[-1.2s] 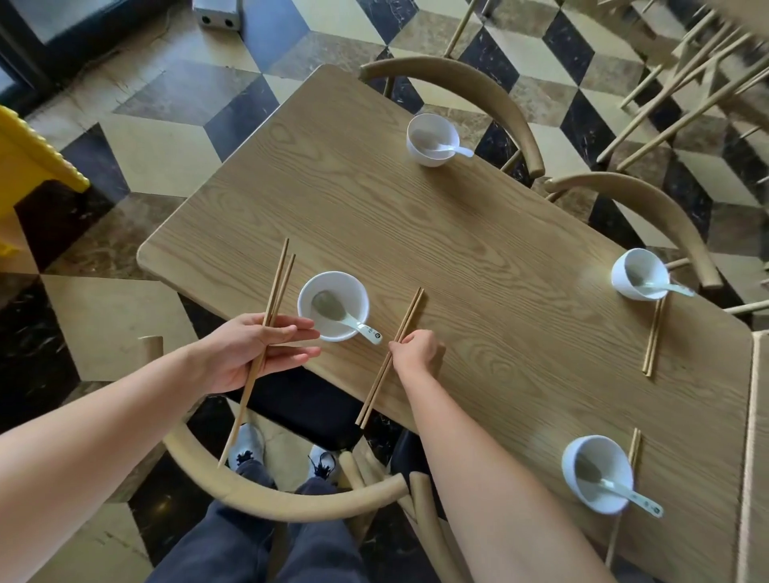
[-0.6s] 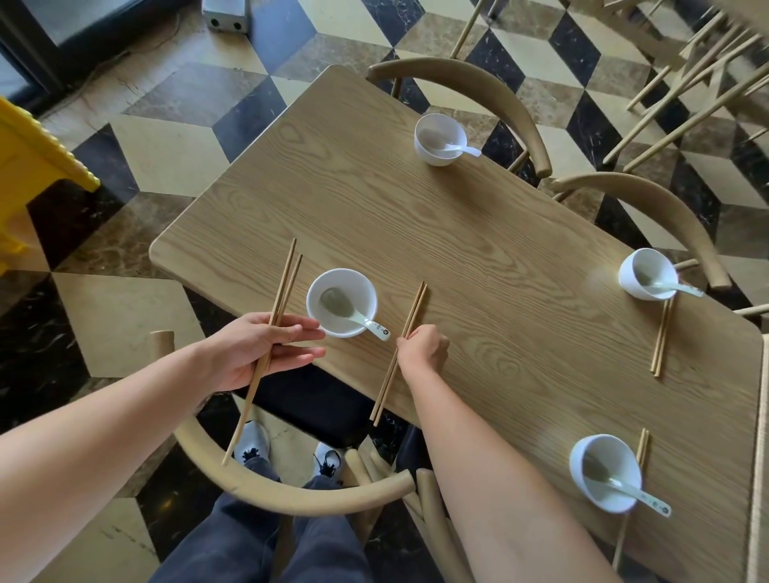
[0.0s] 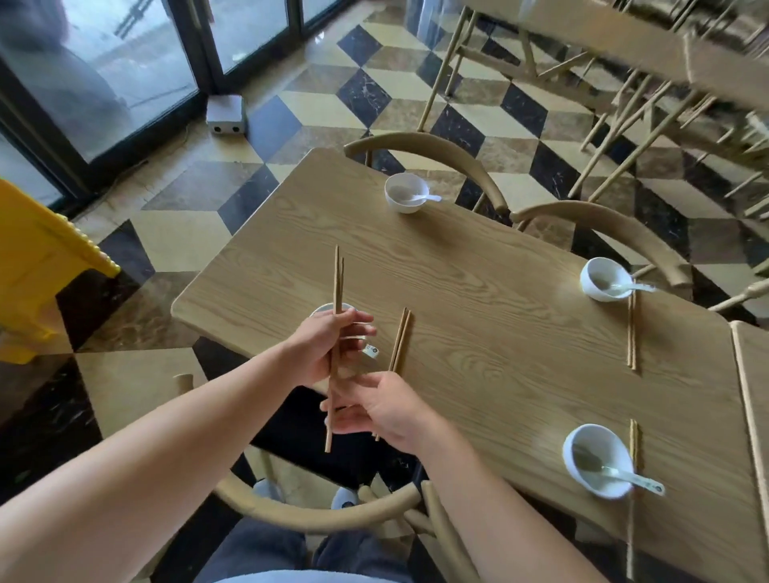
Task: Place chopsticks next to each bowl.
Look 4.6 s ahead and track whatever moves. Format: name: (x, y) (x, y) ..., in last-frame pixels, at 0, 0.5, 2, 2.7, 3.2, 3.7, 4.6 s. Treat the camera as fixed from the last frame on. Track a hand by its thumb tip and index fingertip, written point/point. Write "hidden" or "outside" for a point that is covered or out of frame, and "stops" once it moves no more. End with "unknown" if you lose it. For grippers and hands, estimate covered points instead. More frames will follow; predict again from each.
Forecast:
pair of wooden chopsticks: (334, 349) (368, 330) (420, 326) (440, 257) (439, 230) stops
left hand: (356, 312)/(371, 322) (386, 289)/(400, 307) (430, 317)/(434, 321) (443, 267)/(440, 266) (439, 244)/(436, 241) (439, 240)/(437, 240) (428, 243)/(434, 238)
right hand: (330, 379)/(326, 393) (350, 373)/(346, 374) (401, 378)/(397, 378) (426, 287)/(429, 282) (424, 255)/(425, 258) (439, 248)/(434, 249) (439, 251)/(432, 253)

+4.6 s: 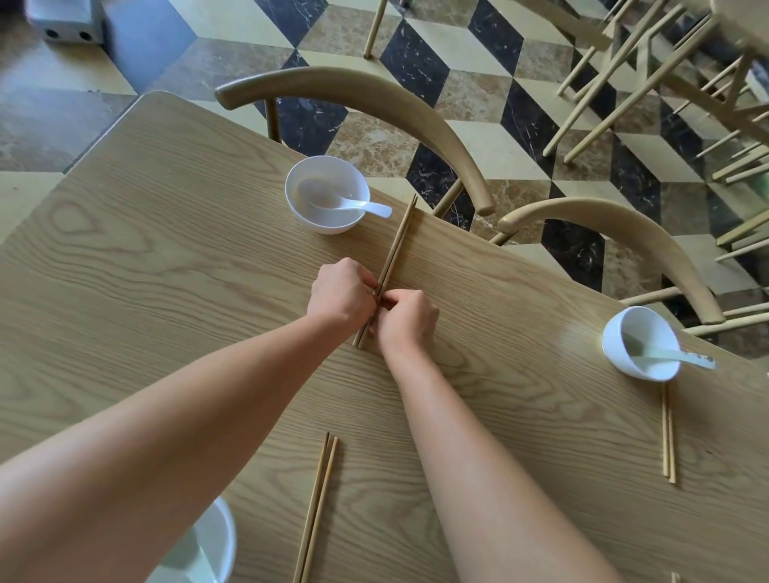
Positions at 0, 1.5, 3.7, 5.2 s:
left hand: (367, 295)/(377, 280) (335, 398)/(339, 379) outside (357, 321)/(372, 304)
right hand: (386, 313)/(373, 316) (374, 475)/(366, 465) outside (382, 332)/(374, 330)

